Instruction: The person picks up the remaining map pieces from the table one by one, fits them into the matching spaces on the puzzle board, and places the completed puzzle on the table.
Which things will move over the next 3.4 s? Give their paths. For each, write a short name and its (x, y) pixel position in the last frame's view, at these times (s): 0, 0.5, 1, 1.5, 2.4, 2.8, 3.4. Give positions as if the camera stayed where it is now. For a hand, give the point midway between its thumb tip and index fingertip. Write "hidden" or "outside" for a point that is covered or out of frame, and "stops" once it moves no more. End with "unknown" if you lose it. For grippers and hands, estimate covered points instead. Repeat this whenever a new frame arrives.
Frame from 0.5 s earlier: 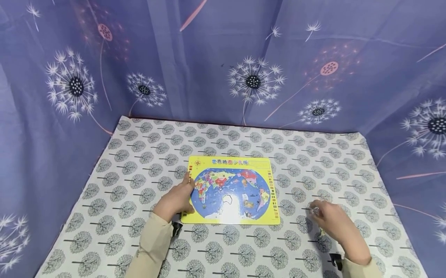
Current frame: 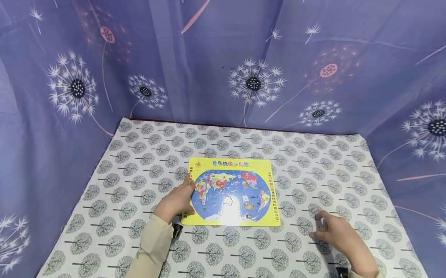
small map puzzle piece: (322, 233) (323, 232) (323, 231) (322, 231) (293, 204) (277, 196) (267, 198)
right hand: (314, 228) (317, 229) (321, 232) (321, 233) (293, 206) (277, 199) (268, 202)

